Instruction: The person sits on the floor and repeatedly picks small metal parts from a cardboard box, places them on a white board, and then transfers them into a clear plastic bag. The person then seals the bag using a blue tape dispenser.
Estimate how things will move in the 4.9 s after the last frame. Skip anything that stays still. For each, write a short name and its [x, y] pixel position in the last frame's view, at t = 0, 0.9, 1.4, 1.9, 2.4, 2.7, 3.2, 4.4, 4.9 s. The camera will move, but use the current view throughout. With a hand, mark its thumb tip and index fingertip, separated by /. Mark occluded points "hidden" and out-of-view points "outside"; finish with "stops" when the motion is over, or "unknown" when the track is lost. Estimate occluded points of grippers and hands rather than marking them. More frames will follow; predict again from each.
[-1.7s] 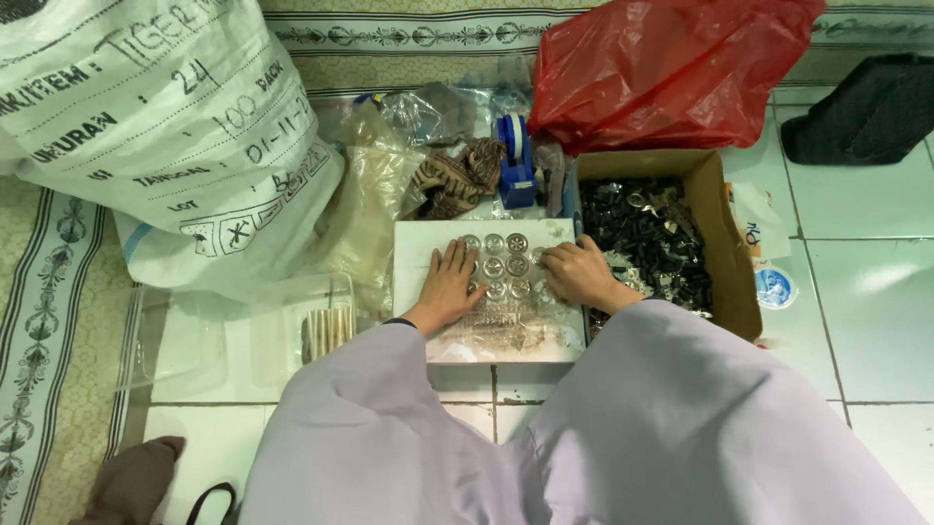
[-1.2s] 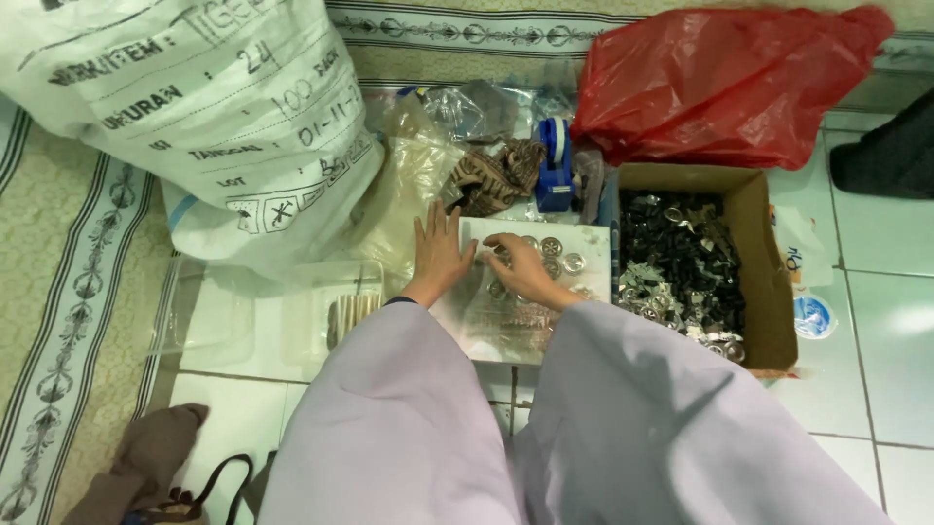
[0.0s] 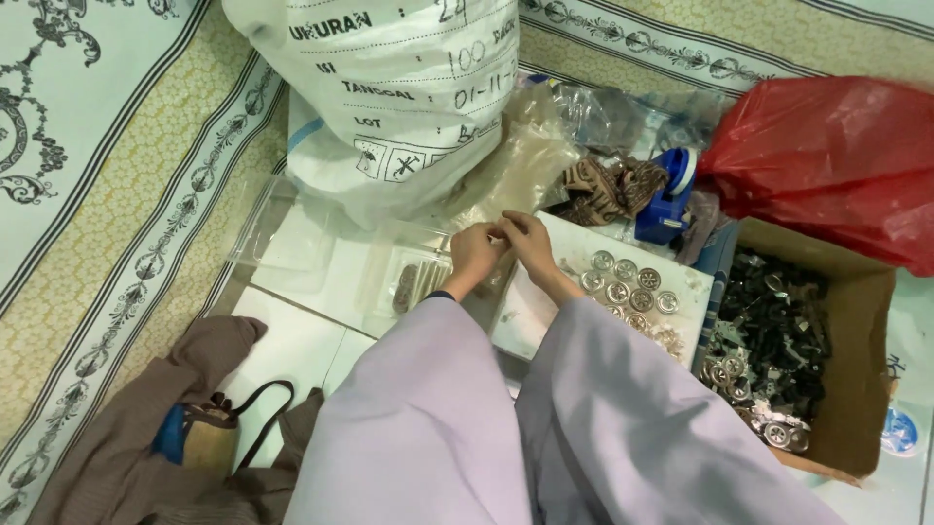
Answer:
clear plastic bag: [508, 204] [628, 277] [633, 282] [631, 259] [634, 261] [620, 269] [623, 270] [596, 291] [596, 288]
left hand: [511, 240]/[506, 238] [634, 262]/[629, 229] [626, 266]/[618, 260] [623, 251]/[613, 217] [654, 265]/[633, 261] [627, 243]/[612, 245] [614, 232]/[618, 247] [608, 272]/[603, 264] [608, 275]/[602, 269]
right hand: [496, 216]/[502, 213] [653, 266]/[643, 270] [673, 277]/[671, 275] [656, 264]/[654, 260] [630, 282]/[632, 271] [639, 274]/[632, 260] [643, 242]/[593, 256] [653, 332]/[647, 317] [648, 312]/[653, 293]

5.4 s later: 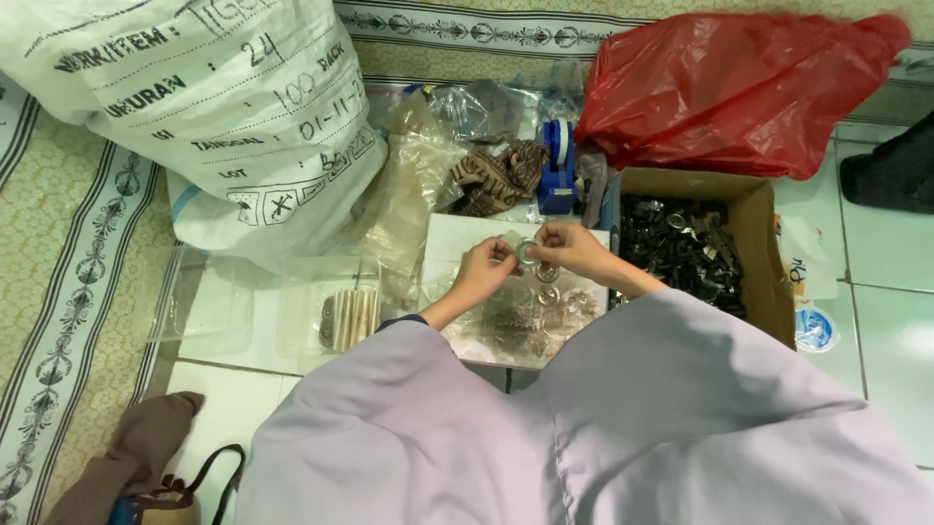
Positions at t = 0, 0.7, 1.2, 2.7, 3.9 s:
clear plastic bag: [508, 274] [493, 263] [412, 236] [467, 248] [501, 261]
left hand: [516, 259]/[514, 254] [487, 240]/[484, 242] [406, 211]/[403, 217] [458, 234]/[457, 231] [528, 250]/[527, 244]
right hand: [524, 255]/[532, 252] [528, 219]/[528, 227] [557, 283]/[552, 260] [537, 244]/[537, 239] [561, 257]/[568, 251]

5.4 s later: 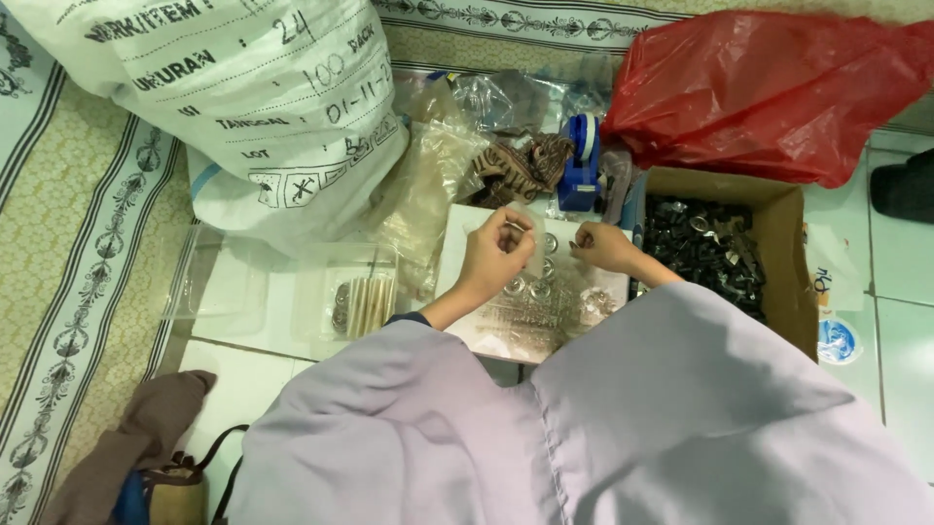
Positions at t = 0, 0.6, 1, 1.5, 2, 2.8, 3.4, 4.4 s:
clear plastic bag: [522, 245] [518, 250] [535, 218] [480, 219] [506, 245] [486, 228] [486, 223] [492, 229]
round silver metal disc: [543, 267] [543, 267] [543, 267] [543, 267] [543, 267] [543, 267] [537, 262] [497, 207]
left hand: [530, 238]/[528, 231] [572, 246]/[572, 240] [525, 212]/[525, 205] [470, 214]/[466, 209] [502, 231]/[501, 217] [469, 207]/[467, 208] [462, 203]/[462, 206] [484, 211]/[481, 208]
right hand: [571, 254]/[579, 246] [587, 255]/[602, 251] [610, 218]/[608, 226] [544, 301]/[530, 281] [548, 292]/[541, 274] [553, 185]/[547, 180] [539, 278]/[534, 252] [504, 207]/[507, 200]

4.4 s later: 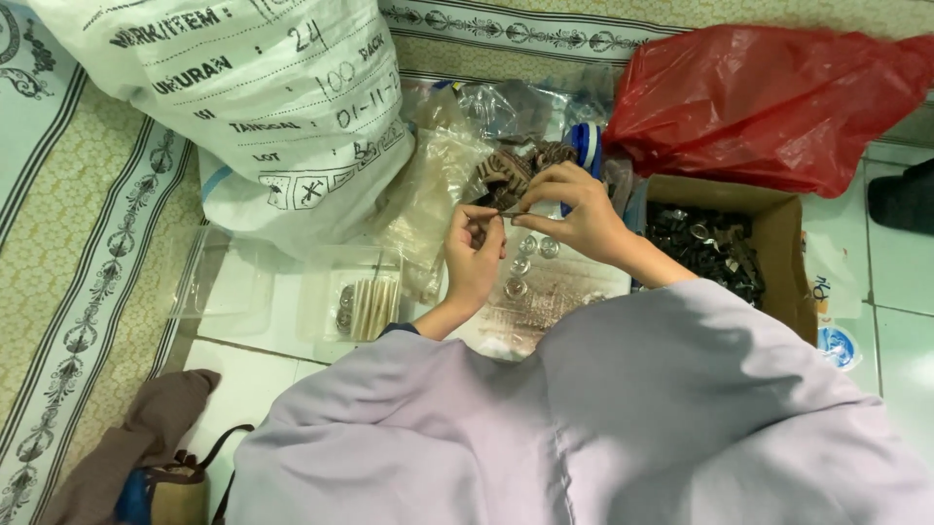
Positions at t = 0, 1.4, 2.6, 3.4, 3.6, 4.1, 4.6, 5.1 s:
clear plastic bag: [505, 236] [531, 234] [507, 233] [515, 237] [512, 236] [482, 220] [500, 238] [500, 238]
round silver metal disc: [549, 248] [572, 207] hidden hidden hidden hidden hidden hidden
round silver metal disc: [527, 245] hidden [532, 250] [559, 194] [531, 224] hidden hidden hidden
round silver metal disc: [520, 265] [520, 265] [520, 265] [520, 265] [520, 265] [520, 265] [536, 267] [525, 218]
left hand: [497, 218]/[494, 215] [512, 227]/[512, 228] [490, 223]/[490, 208] [506, 224]/[508, 218] [504, 218]/[506, 214] [455, 211]/[455, 209] [479, 227]/[479, 226] [488, 226]/[487, 221]
right hand: [517, 215]/[520, 208] [567, 219]/[565, 201] [526, 260]/[534, 244] [568, 198]/[573, 186] [535, 227]/[539, 212] [530, 207]/[525, 195] [538, 278]/[536, 259] [529, 222]/[538, 210]

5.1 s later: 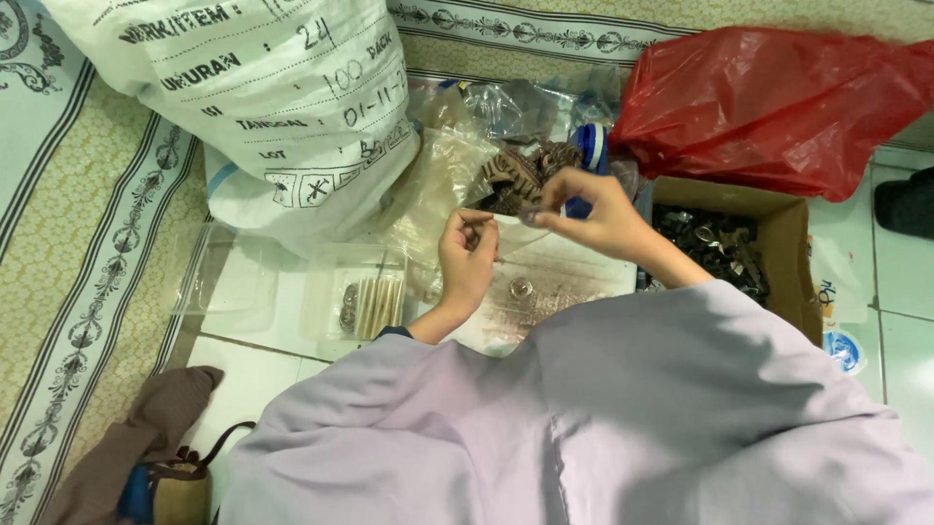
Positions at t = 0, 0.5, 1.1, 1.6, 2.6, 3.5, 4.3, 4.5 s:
clear plastic bag: [504, 238] [496, 226] [512, 242] [526, 242] [513, 245] [593, 200] [586, 155] [565, 152]
round silver metal disc: [521, 287] [521, 287] [524, 290] [527, 286] [531, 227] hidden hidden hidden
left hand: [491, 225]/[491, 220] [466, 215]/[466, 215] [496, 233]/[495, 230] [507, 236]/[506, 233] [508, 231]/[507, 229] [555, 206]/[550, 176] [558, 235]/[546, 225] [557, 232]/[544, 216]
right hand: [534, 221]/[543, 209] [532, 223]/[535, 220] [521, 303]/[525, 284] [528, 300]/[527, 272] [530, 236]/[535, 221] [577, 223]/[555, 234] [559, 246]/[564, 221] [558, 239]/[566, 221]

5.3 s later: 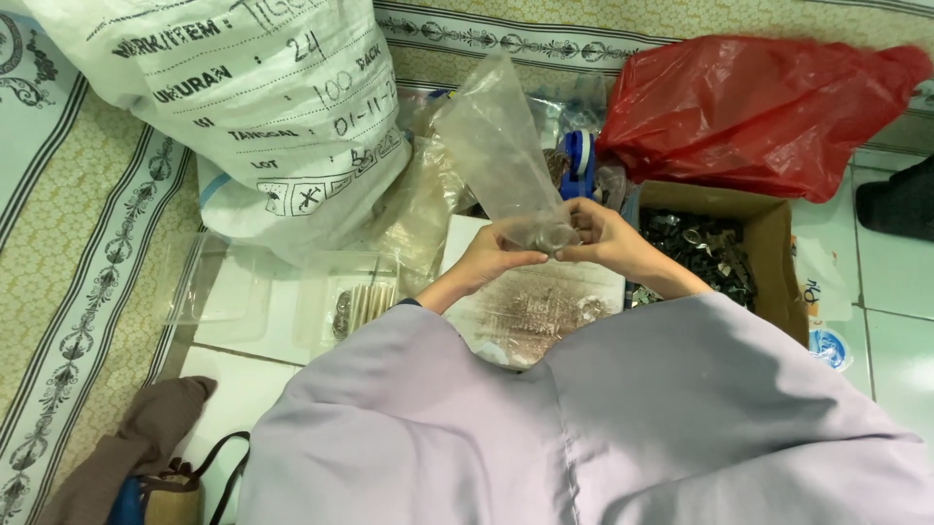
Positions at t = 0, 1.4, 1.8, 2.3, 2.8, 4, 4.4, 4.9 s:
clear plastic bag: [508, 168] [597, 174] [598, 161] [581, 164] [586, 159] [545, 178] [525, 169] [516, 159]
left hand: [549, 259]/[544, 222] [560, 261]/[561, 232] [555, 235]/[547, 244] [534, 225]/[545, 213] [545, 223]/[555, 218] [541, 273]/[539, 251] [529, 254]/[537, 222] [548, 255]/[537, 216]
right hand: [553, 255]/[548, 216] [564, 237]/[547, 229] [572, 218]/[558, 219] [561, 215]/[555, 214] [565, 219]/[544, 220] [546, 236]/[553, 245] [551, 265]/[558, 208] [558, 241]/[543, 209]

